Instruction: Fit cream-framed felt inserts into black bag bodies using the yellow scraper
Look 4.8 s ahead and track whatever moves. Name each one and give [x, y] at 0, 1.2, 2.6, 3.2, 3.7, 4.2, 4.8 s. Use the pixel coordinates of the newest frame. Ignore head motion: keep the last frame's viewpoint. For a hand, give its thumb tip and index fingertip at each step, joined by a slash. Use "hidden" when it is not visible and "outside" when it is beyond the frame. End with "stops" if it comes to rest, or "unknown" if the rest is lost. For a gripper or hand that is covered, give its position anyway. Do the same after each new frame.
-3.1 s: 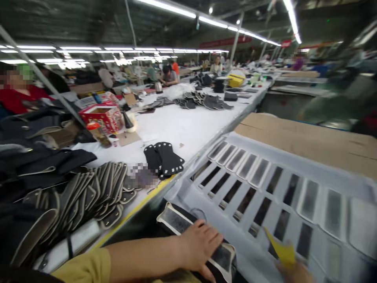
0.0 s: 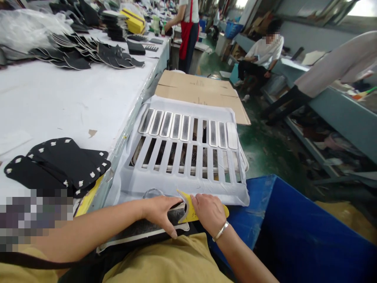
yellow scraper: [196, 208] [192, 206] [191, 203] [203, 218] [201, 191] [192, 197] [200, 185]
left hand: [174, 238]/[184, 206] [176, 184]/[179, 210] [177, 198]/[173, 210] [173, 223]/[184, 202] [179, 206]/[178, 213] [180, 209]/[176, 212] [182, 240]/[177, 201]
right hand: [193, 196]/[197, 205] [182, 195]/[188, 200] [178, 197]/[184, 201] [191, 202]/[200, 213] [203, 179]/[193, 190] [189, 182]/[182, 197] [197, 174]/[193, 181]

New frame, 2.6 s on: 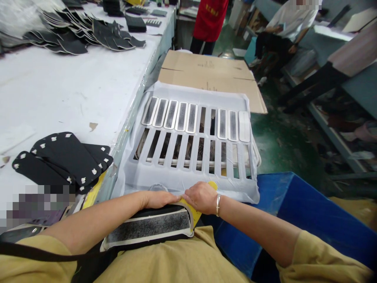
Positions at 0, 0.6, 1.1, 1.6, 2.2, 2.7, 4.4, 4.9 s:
yellow scraper: [197, 204] [210, 224] [209, 200] [197, 205] [208, 190] [228, 245] hidden hidden
left hand: [181, 199]/[177, 209] [176, 228]/[188, 202] [183, 209]/[182, 214] [184, 211]/[180, 213] [186, 245]/[182, 202] [185, 234]/[184, 204] [189, 229]/[183, 201] [189, 229]/[181, 201]
right hand: [183, 197]/[189, 201] [196, 206]/[206, 218] [212, 186]/[199, 196] [195, 189]/[186, 204] [204, 178]/[199, 184] [226, 234]/[217, 227] unknown

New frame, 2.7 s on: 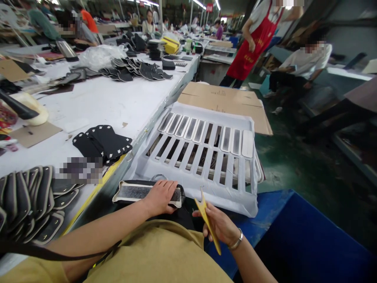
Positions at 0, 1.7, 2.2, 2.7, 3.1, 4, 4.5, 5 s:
yellow scraper: [207, 219] hidden hidden hidden [195, 206] [188, 202] [186, 202] [184, 201]
left hand: [174, 207]/[178, 184] [178, 204]/[177, 181] [178, 204]/[176, 181] [178, 206]/[178, 183] [174, 203]/[176, 182] [174, 201]/[178, 178] [173, 203]/[178, 178] [171, 221]/[178, 182]

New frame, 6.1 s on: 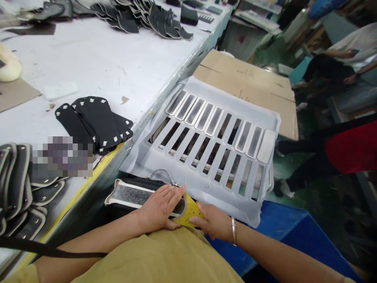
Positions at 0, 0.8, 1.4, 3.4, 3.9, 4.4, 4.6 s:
yellow scraper: [192, 213] [217, 230] [193, 249] hidden [223, 224] [212, 215] [219, 218]
left hand: [178, 223]/[187, 188] [175, 233]/[184, 194] [170, 248]/[187, 202] [172, 229]/[179, 194] [178, 233]/[184, 197] [177, 230]/[183, 196] [176, 233]/[183, 198]
right hand: [191, 220]/[196, 218] [207, 229]/[205, 225] [183, 242]/[188, 264] unknown

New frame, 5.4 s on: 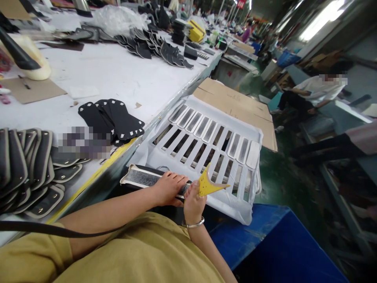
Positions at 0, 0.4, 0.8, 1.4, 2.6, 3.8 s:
yellow scraper: [206, 186] [209, 187] [210, 205] [216, 187] [200, 168] [144, 161]
left hand: [182, 204]/[189, 181] [181, 207]/[188, 182] [184, 202]/[189, 183] [184, 202]/[189, 183] [157, 178]/[161, 163] [113, 162]/[137, 163]
right hand: [196, 181]/[191, 189] [201, 178]/[196, 187] [196, 202]/[201, 203] [207, 179]/[200, 188] [196, 160]/[190, 172] [130, 156]/[142, 160]

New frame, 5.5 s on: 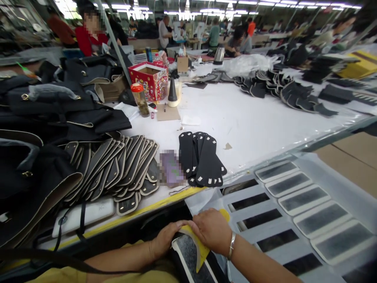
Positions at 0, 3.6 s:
black bag body with cream-framed felt insert: [193, 259] outside
yellow scraper: [201, 240] outside
left hand: [182, 231]/[190, 228] outside/[208, 260]
right hand: [190, 224]/[197, 229] outside

